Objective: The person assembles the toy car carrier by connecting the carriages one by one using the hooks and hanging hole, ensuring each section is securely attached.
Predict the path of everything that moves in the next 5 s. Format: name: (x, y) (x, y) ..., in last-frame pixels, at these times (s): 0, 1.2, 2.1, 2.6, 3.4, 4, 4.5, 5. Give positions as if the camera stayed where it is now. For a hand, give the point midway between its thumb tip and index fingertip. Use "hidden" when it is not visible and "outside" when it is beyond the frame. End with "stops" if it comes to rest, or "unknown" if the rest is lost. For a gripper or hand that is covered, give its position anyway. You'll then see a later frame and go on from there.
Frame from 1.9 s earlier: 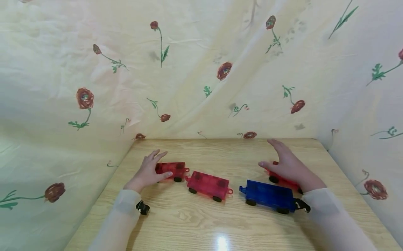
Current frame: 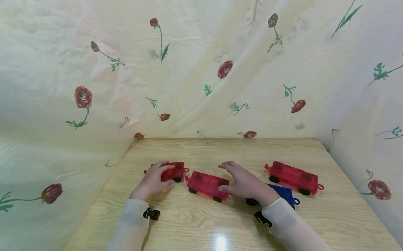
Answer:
right hand: (225, 177) (225, 192) (224, 189) stops

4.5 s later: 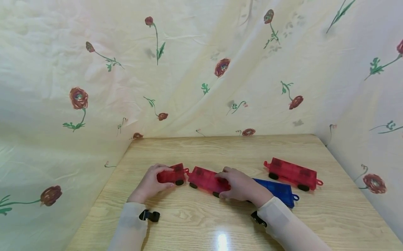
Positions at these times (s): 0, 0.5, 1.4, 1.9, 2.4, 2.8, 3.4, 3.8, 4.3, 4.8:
red toy carriage: (167, 175) (168, 177) (162, 178) (161, 178) (160, 178) (160, 178) (160, 178) (160, 178) (158, 179) (157, 180)
red toy carriage: (210, 181) (210, 180) (205, 180) (203, 179) (202, 179) (202, 179) (203, 180) (202, 180) (200, 183) (200, 184)
left hand: (181, 178) (181, 180) (175, 180) (172, 180) (178, 174) (194, 174) (216, 180) (216, 182) (214, 184) (213, 186)
right hand: (223, 187) (224, 186) (225, 184) (227, 184) (244, 180) (255, 182) (262, 191) (262, 191) stops

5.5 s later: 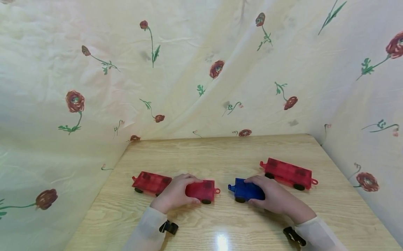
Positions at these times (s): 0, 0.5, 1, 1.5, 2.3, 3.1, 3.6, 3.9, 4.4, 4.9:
blue toy carriage: (258, 192) (257, 192) (255, 195) (253, 196) (249, 197) stops
right hand: (252, 191) (251, 193) (249, 195) (247, 198) stops

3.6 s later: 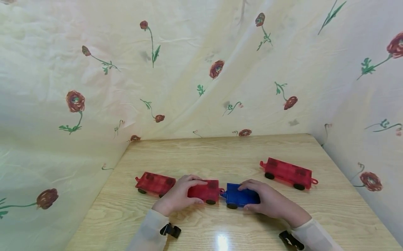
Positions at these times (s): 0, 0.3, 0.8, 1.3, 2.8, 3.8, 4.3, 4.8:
red toy carriage: (156, 184) (156, 184) (155, 184) (155, 184) (148, 182) stops
red toy carriage: (200, 190) (199, 191) (199, 191) (198, 191) (190, 190) (186, 189) stops
blue toy carriage: (249, 196) (250, 195) (250, 196) (249, 196) (239, 194) (235, 195) stops
left hand: (213, 192) (212, 192) (212, 195) (211, 194) (203, 192) (202, 189) (224, 187) (244, 192)
right hand: (246, 199) (247, 198) (247, 199) (247, 200) (251, 194) (275, 174) (285, 169) (292, 168)

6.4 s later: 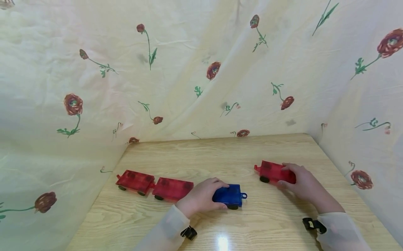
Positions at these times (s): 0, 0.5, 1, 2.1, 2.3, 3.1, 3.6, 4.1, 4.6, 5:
red toy carriage: (283, 174) (279, 177) (274, 181) (269, 186) (268, 187) (264, 191) stops
left hand: (236, 196) (229, 197) stops
right hand: (286, 176) (281, 178) (275, 182) (271, 188) (270, 189) (267, 193) stops

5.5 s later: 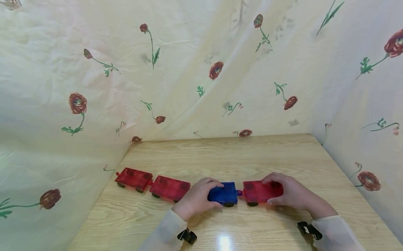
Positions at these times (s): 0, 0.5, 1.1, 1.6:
red toy carriage: (134, 179) (136, 179) (140, 180) (143, 182)
red toy carriage: (170, 189) (172, 189) (178, 190) (184, 191)
blue toy carriage: (215, 193) (218, 193) (226, 192) (231, 191)
red toy carriage: (266, 192) (268, 190) (274, 188) (280, 188)
left hand: (230, 196) (228, 193) (206, 191) (187, 189)
right hand: (270, 193) (272, 193) (277, 191) (284, 190)

